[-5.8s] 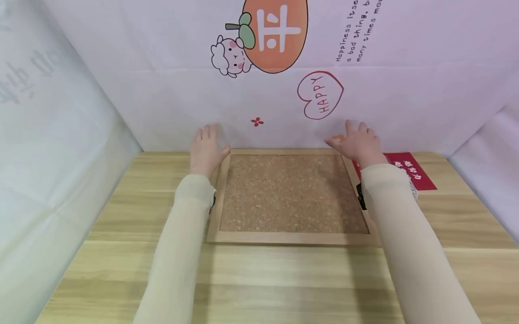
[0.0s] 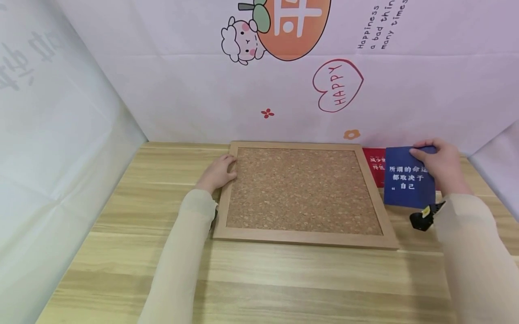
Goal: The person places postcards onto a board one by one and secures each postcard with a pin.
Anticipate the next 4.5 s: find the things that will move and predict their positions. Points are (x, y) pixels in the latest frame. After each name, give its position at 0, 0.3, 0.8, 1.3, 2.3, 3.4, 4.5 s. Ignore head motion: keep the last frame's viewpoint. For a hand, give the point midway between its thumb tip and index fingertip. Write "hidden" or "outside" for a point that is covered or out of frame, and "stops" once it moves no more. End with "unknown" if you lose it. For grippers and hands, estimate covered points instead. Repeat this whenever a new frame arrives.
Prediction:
blue postcard with white text: (410, 177) (402, 173) (372, 163) (344, 163) (290, 179) (256, 194) (251, 195)
right hand: (415, 148) (412, 142) (391, 142) (360, 143) (299, 161) (269, 175) (262, 181)

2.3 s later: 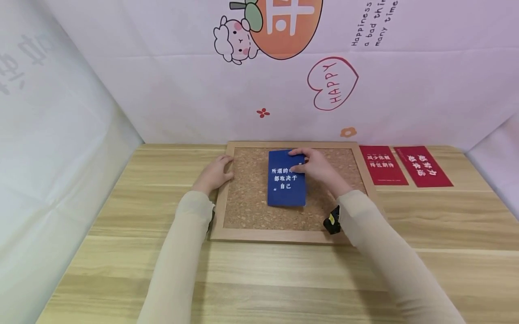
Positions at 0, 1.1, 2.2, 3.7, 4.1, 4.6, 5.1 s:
blue postcard with white text: (287, 178) (253, 194) (248, 195) stops
right hand: (295, 161) (266, 175) (259, 181) stops

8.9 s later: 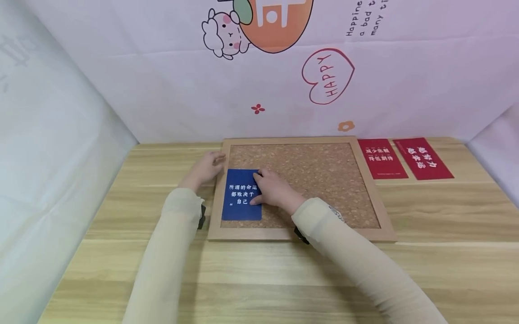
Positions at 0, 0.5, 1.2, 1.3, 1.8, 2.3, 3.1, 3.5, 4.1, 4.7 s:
left hand: (229, 159) (214, 166) (210, 177) (210, 179) (211, 181) (210, 181) (209, 180) (212, 178) (220, 176) (228, 170)

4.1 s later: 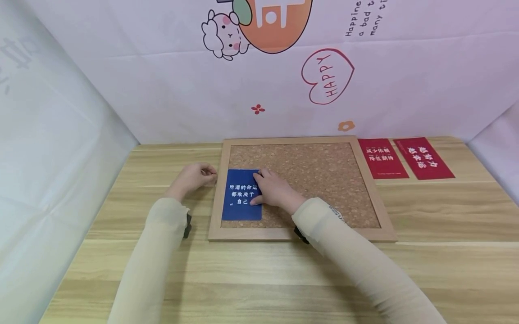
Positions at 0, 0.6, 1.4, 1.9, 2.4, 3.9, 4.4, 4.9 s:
left hand: (221, 176) (228, 170) (238, 169) (243, 169) (242, 167) (249, 171) stops

